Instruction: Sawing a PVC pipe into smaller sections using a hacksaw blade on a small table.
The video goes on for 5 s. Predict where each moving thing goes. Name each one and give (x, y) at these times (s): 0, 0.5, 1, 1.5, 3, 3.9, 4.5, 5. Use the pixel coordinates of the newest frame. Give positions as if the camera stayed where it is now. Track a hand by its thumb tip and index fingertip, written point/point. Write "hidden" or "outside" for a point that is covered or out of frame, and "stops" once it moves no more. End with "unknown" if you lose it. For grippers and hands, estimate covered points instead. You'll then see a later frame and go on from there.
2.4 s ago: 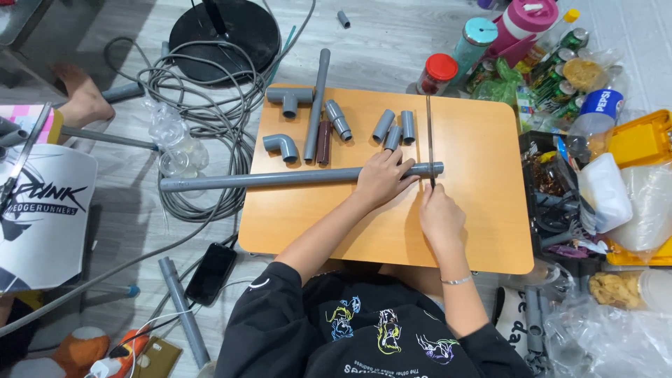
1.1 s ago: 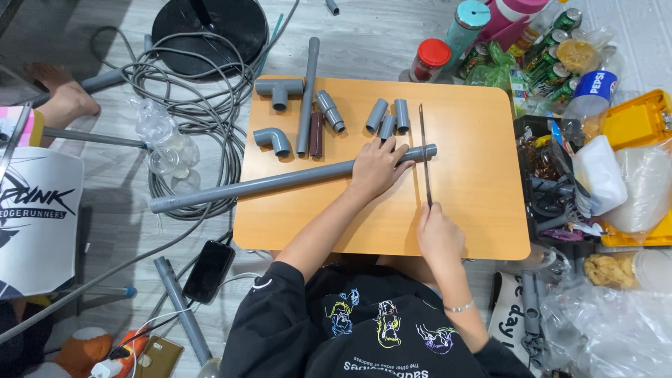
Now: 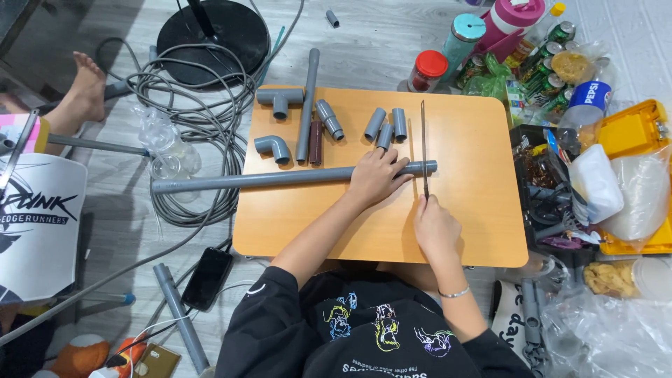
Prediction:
hacksaw blade with black handle: (424, 166) (422, 152) (423, 154) (425, 183) (423, 164) (424, 174) (423, 183) (423, 183)
right hand: (421, 197)/(426, 213) (419, 183)/(424, 199) (417, 183)/(424, 200) (419, 218)/(426, 232) (422, 192)/(428, 209) (423, 211)/(431, 224) (433, 375)/(461, 377) outside

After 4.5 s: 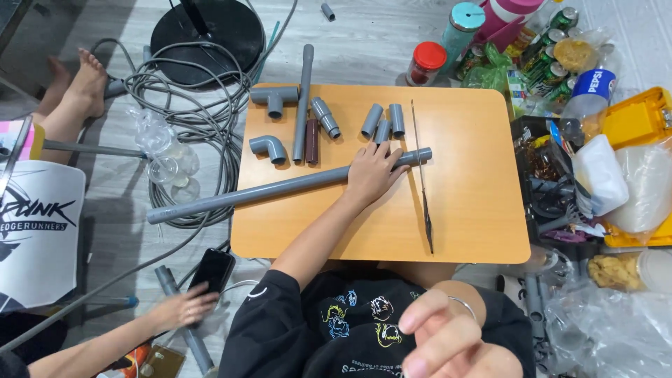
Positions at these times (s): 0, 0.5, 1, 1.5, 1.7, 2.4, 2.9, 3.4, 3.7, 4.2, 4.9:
hacksaw blade with black handle: (422, 178) (422, 178) (422, 178) (422, 178) (422, 178) (422, 178) (422, 178) (422, 181) (421, 181) (419, 177) (419, 159)
right hand: outside outside outside (446, 377)/outside outside (450, 348)/(434, 327) (454, 194)/(451, 200) (421, 194)/(432, 199) (423, 196)/(430, 197) (406, 219)/(428, 207) (419, 200)/(426, 208)

